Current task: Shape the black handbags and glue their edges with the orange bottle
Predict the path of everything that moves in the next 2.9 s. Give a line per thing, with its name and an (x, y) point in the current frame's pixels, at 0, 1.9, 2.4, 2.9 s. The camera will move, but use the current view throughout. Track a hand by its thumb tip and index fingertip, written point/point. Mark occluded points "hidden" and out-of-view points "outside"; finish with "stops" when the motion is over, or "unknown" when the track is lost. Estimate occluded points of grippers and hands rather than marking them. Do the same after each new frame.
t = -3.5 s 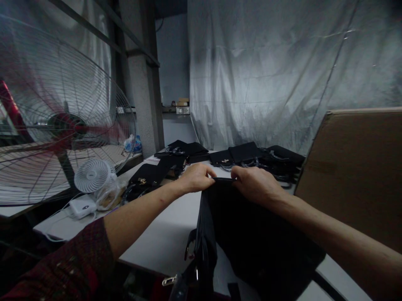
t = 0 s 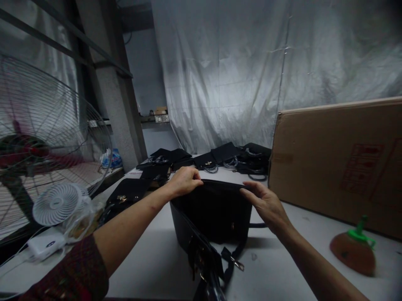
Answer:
black handbag: (209, 226) hidden (217, 199) (214, 220)

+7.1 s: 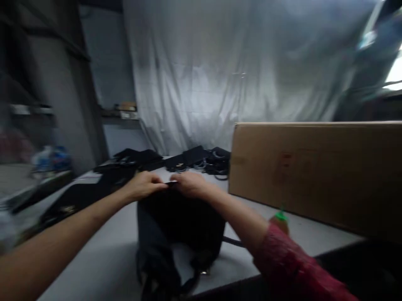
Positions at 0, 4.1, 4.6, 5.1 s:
right hand: (173, 189)/(170, 185) (242, 224)/(233, 210) unknown

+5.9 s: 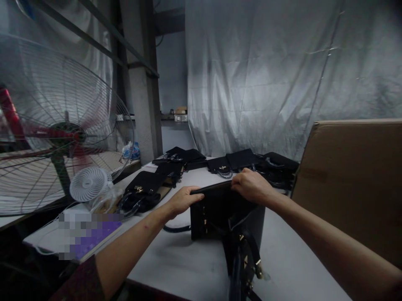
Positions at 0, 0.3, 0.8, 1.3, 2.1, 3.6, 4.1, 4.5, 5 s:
left hand: (206, 197)/(208, 196) (205, 196)/(208, 195) (206, 197)/(209, 195) (208, 195)/(209, 193) (209, 187)/(207, 192) (233, 187)/(232, 186) (232, 189)/(237, 187) (233, 189)/(238, 187) (233, 188)/(241, 186)
right hand: (233, 187)/(234, 189) (235, 183)/(236, 183) (234, 183)/(230, 180) (234, 183)/(231, 183) (235, 184)/(233, 186) (247, 185)/(243, 184) (247, 185)/(244, 182) (248, 184)/(244, 181) (249, 186)/(245, 187)

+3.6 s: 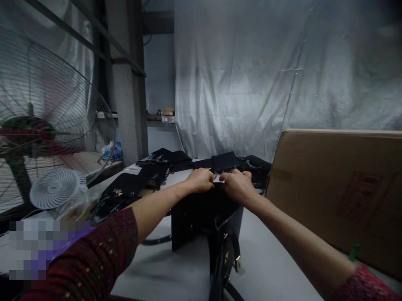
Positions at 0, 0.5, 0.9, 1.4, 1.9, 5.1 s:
black handbag: (209, 222) (208, 225) (211, 224) (212, 224) (213, 224) (210, 212)
left hand: (213, 187)/(213, 186) (212, 189)/(217, 187) (213, 189)/(218, 187) (213, 188)/(221, 186) (216, 188)/(222, 187) unknown
right hand: (226, 185)/(222, 184) (226, 185)/(223, 182) (227, 184)/(223, 181) (227, 186)/(224, 187) (228, 188)/(226, 190) (232, 214)/(234, 197)

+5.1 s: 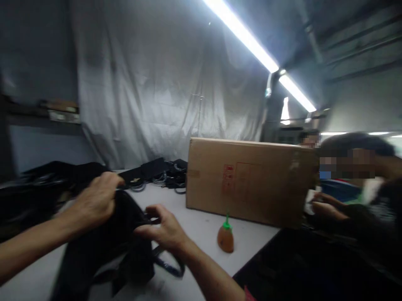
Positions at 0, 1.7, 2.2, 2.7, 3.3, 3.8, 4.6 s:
black handbag: (107, 247) hidden (101, 243) (106, 242) (116, 237) (116, 242) (119, 245)

